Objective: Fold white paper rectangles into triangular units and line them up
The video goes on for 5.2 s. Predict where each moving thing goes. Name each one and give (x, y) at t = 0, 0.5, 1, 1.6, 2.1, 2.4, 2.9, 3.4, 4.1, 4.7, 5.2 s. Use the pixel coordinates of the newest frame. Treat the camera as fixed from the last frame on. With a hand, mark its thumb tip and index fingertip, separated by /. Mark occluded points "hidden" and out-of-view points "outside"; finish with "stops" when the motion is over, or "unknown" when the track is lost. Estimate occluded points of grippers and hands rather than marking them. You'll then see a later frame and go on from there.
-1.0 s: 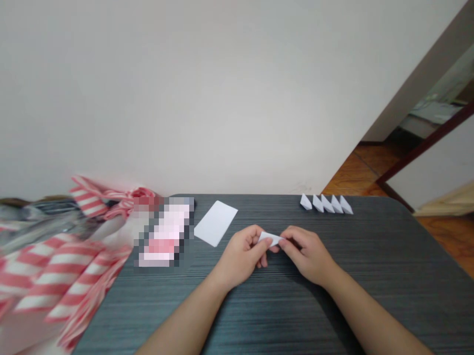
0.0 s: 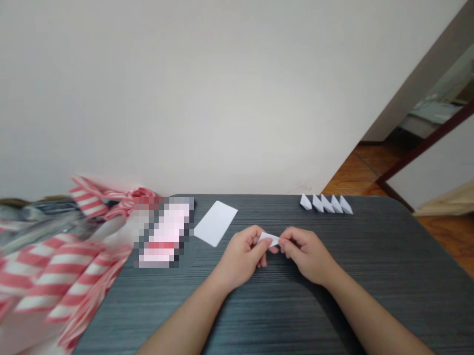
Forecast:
left hand: (273, 239)/(272, 249) (274, 240)/(272, 250) (277, 247)/(274, 250) (278, 247)/(277, 257) (276, 248)/(277, 257) (276, 246)/(275, 255) (276, 245)/(276, 256) (275, 245)/(276, 258) (275, 243)/(273, 255) (276, 248)/(275, 257) (271, 235)/(278, 251)

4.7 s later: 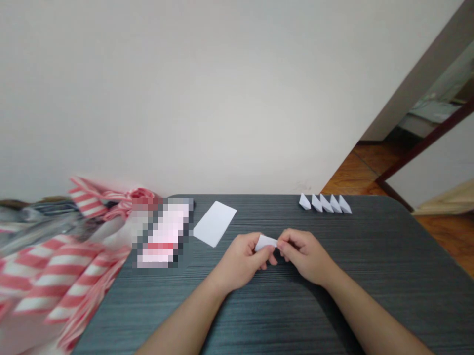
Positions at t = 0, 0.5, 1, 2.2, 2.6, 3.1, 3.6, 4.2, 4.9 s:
white folded paper piece: (266, 242) (272, 242) (276, 243) (274, 247) (276, 249) (275, 249) (277, 256) (272, 246) (275, 243)
left hand: (276, 249)/(275, 258) (270, 237)/(277, 252) (278, 250)/(282, 246) (276, 248)/(266, 249) (275, 246)/(267, 249) (275, 247)/(270, 257) (275, 249)/(271, 259) (274, 245)/(273, 259) (270, 240)/(272, 257)
right hand: (279, 243)/(283, 256) (279, 242)/(280, 252) (280, 241)/(277, 244) (279, 242)/(283, 247) (279, 242)/(283, 248) (278, 244)/(281, 249) (278, 242)/(279, 250) (278, 244)/(281, 254) (281, 241)/(283, 251)

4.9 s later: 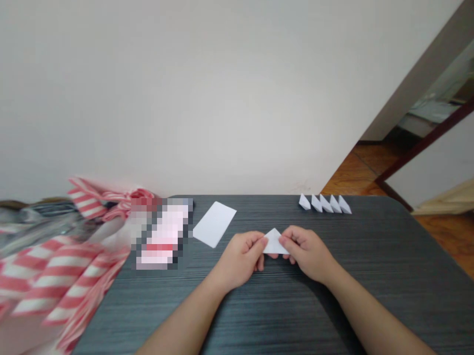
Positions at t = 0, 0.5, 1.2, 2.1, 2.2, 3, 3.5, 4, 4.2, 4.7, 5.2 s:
left hand: (269, 239)/(272, 257) (274, 245)/(270, 259) (270, 238)/(267, 253) (272, 239)/(272, 253) (272, 240)/(272, 257) (276, 244)/(274, 257) stops
right hand: (280, 240)/(283, 250) (277, 245)/(282, 255) (276, 256)/(276, 249) (280, 243)/(279, 252) (280, 243)/(279, 252) (280, 243)/(280, 249) (275, 249)/(277, 253) (276, 246)/(280, 254) (277, 246)/(279, 255) stops

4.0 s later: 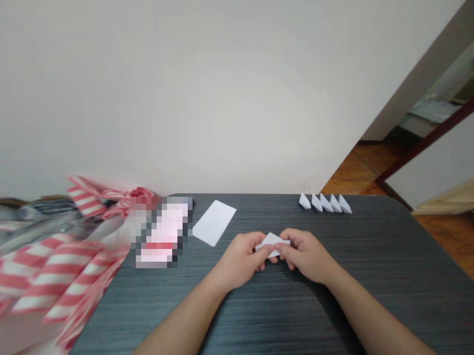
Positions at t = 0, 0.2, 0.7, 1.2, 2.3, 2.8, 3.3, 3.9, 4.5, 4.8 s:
white folded paper piece: (273, 244) (272, 244) (271, 244) (271, 244) (276, 240) (276, 240) (277, 242) (273, 240) (272, 237) (274, 234)
left hand: (276, 246)/(275, 257) (274, 245)/(275, 256) (273, 245)/(273, 256) (273, 244)/(272, 254) (272, 239)/(271, 254) (273, 242)/(271, 253) (275, 245)/(273, 259) (271, 242)/(270, 254) (268, 237)/(266, 249) (266, 233)/(264, 245)
right hand: (276, 246)/(279, 254) (276, 246)/(279, 255) (277, 245)/(281, 256) (279, 243)/(281, 253) (280, 240)/(285, 251) (279, 242)/(284, 251) (276, 250)/(278, 258) (276, 246)/(281, 255) (280, 239)/(287, 252) (284, 235)/(290, 250)

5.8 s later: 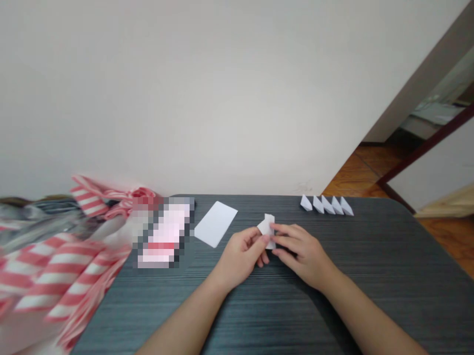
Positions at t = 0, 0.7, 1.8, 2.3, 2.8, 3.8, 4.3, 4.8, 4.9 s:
white folded paper piece: (267, 230) (274, 241) (271, 238) (272, 238) (272, 238) (272, 241) (274, 236) (277, 238) (278, 237)
left hand: (271, 236)/(274, 241) (272, 239)/(272, 250) (277, 244)/(278, 250) (274, 242)/(274, 253) (273, 243)/(275, 252) (276, 247)/(278, 259) (274, 242)/(273, 255) (277, 246)/(278, 257) (278, 245)/(279, 255)
right hand: (276, 250)/(268, 243) (282, 245)/(276, 232) (283, 242)/(282, 248) (281, 246)/(279, 233) (280, 244)/(282, 252) (280, 245)/(283, 257) (282, 241)/(284, 252) (281, 247)/(283, 257) (281, 247)/(283, 256)

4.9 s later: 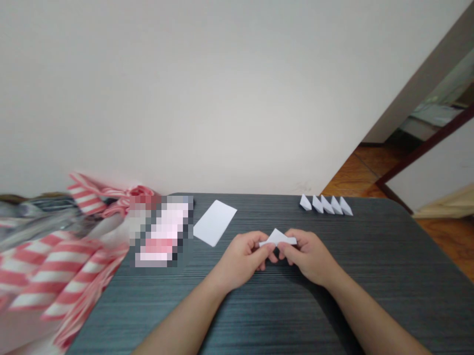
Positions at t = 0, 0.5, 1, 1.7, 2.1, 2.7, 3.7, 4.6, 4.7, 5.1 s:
left hand: (277, 245)/(277, 255) (272, 240)/(270, 253) (271, 238)/(268, 251) (270, 237)/(266, 250) (273, 241)/(274, 249) (273, 242)/(274, 249) (273, 242)/(274, 246) (273, 245)/(272, 249) (272, 245)/(272, 249) (273, 247)/(276, 248)
right hand: (280, 247)/(282, 256) (281, 241)/(283, 251) (283, 238)/(286, 249) (286, 233)/(289, 246) (284, 237)/(286, 249) (281, 242)/(282, 253) (283, 236)/(281, 246) (281, 242)/(280, 247) (281, 242)/(281, 248) (283, 236)/(284, 247)

